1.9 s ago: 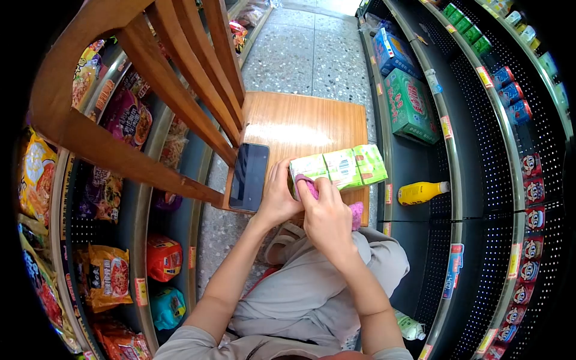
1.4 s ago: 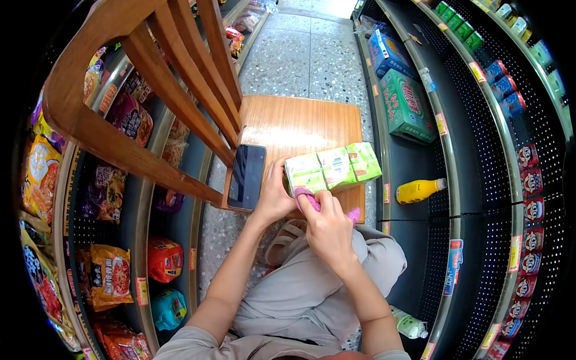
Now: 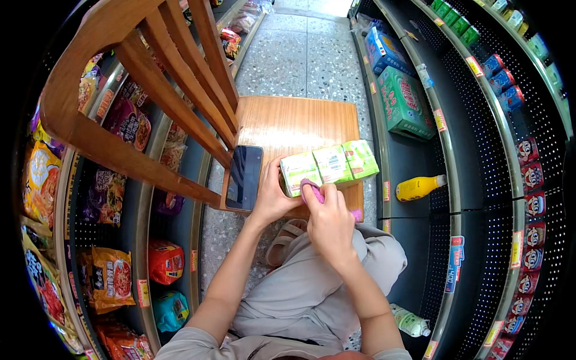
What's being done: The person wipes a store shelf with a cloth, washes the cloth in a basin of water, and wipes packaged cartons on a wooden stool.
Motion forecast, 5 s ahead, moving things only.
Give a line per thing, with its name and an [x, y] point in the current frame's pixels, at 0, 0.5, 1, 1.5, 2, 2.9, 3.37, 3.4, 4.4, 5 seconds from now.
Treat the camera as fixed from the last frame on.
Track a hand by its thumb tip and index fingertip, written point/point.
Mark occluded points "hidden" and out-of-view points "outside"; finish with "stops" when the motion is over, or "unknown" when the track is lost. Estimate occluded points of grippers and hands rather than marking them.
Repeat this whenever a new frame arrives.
pink cleaning cloth: [322, 196] [323, 189] [329, 200] [330, 183] [329, 177] [326, 185] [323, 169] [323, 169] [318, 188] [312, 171]
right hand: [316, 207]/[307, 187] [313, 197]/[309, 177] [322, 211]/[316, 189] [318, 189]/[318, 172] [315, 169]/[312, 154] [316, 193]/[313, 177] [308, 169]/[304, 154] [308, 170]/[304, 154] [310, 200]/[303, 180] [298, 175]/[294, 160]

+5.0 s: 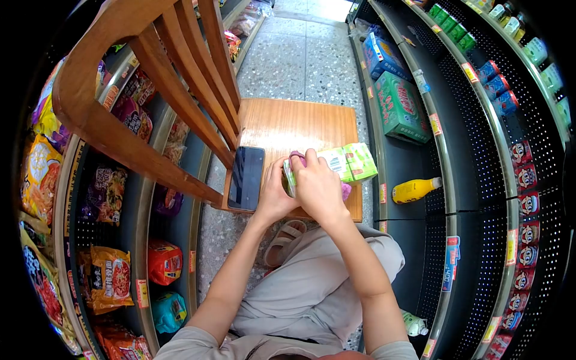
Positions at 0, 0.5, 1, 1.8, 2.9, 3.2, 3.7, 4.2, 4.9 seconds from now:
pink cleaning cloth: [314, 172] [320, 195] [313, 185] [309, 189] [346, 196] [351, 199] [343, 197] [339, 182] [334, 172]
right hand: [301, 176]/[297, 160] [313, 208]/[305, 189] [302, 195]/[299, 181] [300, 199]/[293, 183] [345, 200]/[339, 180] [354, 195]/[351, 176] [334, 202]/[332, 185] [328, 187]/[327, 173] [325, 176]/[322, 162]

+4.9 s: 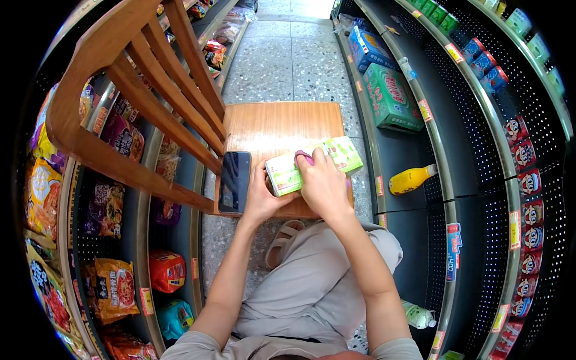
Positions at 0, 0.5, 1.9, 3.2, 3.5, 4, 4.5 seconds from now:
pink cleaning cloth: [316, 168] [325, 185] [326, 175] [335, 187] [334, 179] [330, 182] [334, 184]
left hand: [295, 192]/[271, 159] [294, 194]/[274, 157] [304, 190]/[307, 172] unknown
right hand: [307, 173]/[303, 160] [320, 193]/[311, 176] [314, 171]/[313, 155] [330, 194]/[326, 177] [327, 183]/[326, 168] [325, 166]/[324, 155] [330, 171]/[330, 161]

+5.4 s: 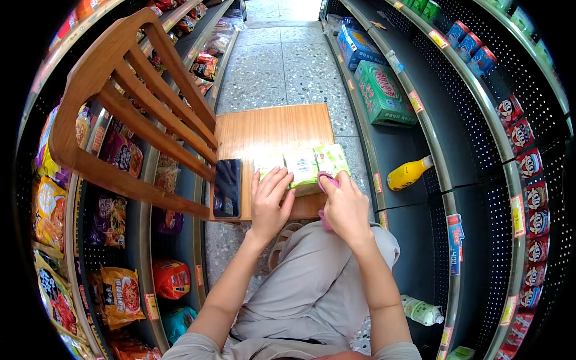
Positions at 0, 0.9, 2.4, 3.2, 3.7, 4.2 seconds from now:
pink cleaning cloth: [329, 196] [327, 180] [335, 178] [346, 192] [343, 183] [343, 175]
right hand: [330, 194]/[325, 180] [321, 163]/[319, 155] [327, 164]/[326, 152] [339, 193]/[334, 177] [336, 176]/[336, 164] [332, 168]/[335, 158]

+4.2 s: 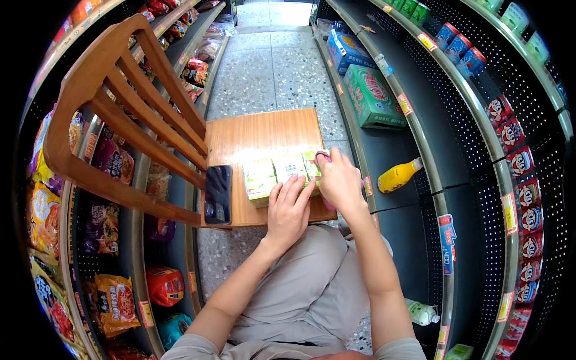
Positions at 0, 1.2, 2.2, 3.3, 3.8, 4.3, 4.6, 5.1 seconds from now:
green three-pack of drink cartons: [289, 175] [288, 173] [292, 183] [288, 188] [288, 185] stops
pink cleaning cloth: [332, 179] [335, 179] [336, 199] [314, 191] [304, 212] [295, 215] [290, 215] [282, 200]
left hand: [306, 203]/[312, 182] [306, 204]/[312, 183] [269, 206]/[251, 180] [256, 188]/[258, 197] [256, 185]/[248, 204] [256, 200]/[241, 185] [266, 224]/[236, 177] [267, 222]/[238, 178]
right hand: [321, 172]/[324, 162] [332, 168]/[329, 160] [336, 194]/[332, 181] [307, 194]/[300, 180] [290, 217]/[280, 203] [276, 224]/[265, 210] [271, 223]/[261, 210] [259, 202]/[250, 189]

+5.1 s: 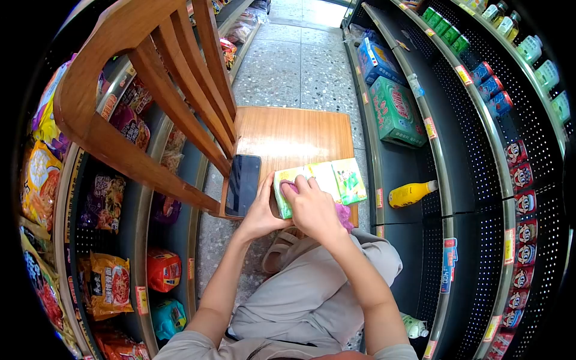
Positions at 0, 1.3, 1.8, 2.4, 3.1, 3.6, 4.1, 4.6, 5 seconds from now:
pink cleaning cloth: [318, 203] [324, 213] [320, 199] [322, 203] [333, 217] [328, 202] [326, 202] [333, 217] [336, 213]
left hand: [296, 222]/[271, 172] [294, 223]/[271, 171] [294, 222]/[272, 172] [294, 222]/[272, 172] [307, 223]/[279, 166] [310, 218]/[290, 169] [310, 218]/[290, 170] [310, 216]/[296, 174] [312, 216]/[309, 189]
right hand: [294, 202]/[286, 187] [314, 219]/[302, 207] [305, 194]/[300, 177] [311, 205]/[305, 190] [326, 224]/[320, 208] [320, 193]/[316, 179] [319, 190]/[310, 178] [329, 219]/[319, 207] [333, 216]/[327, 206]

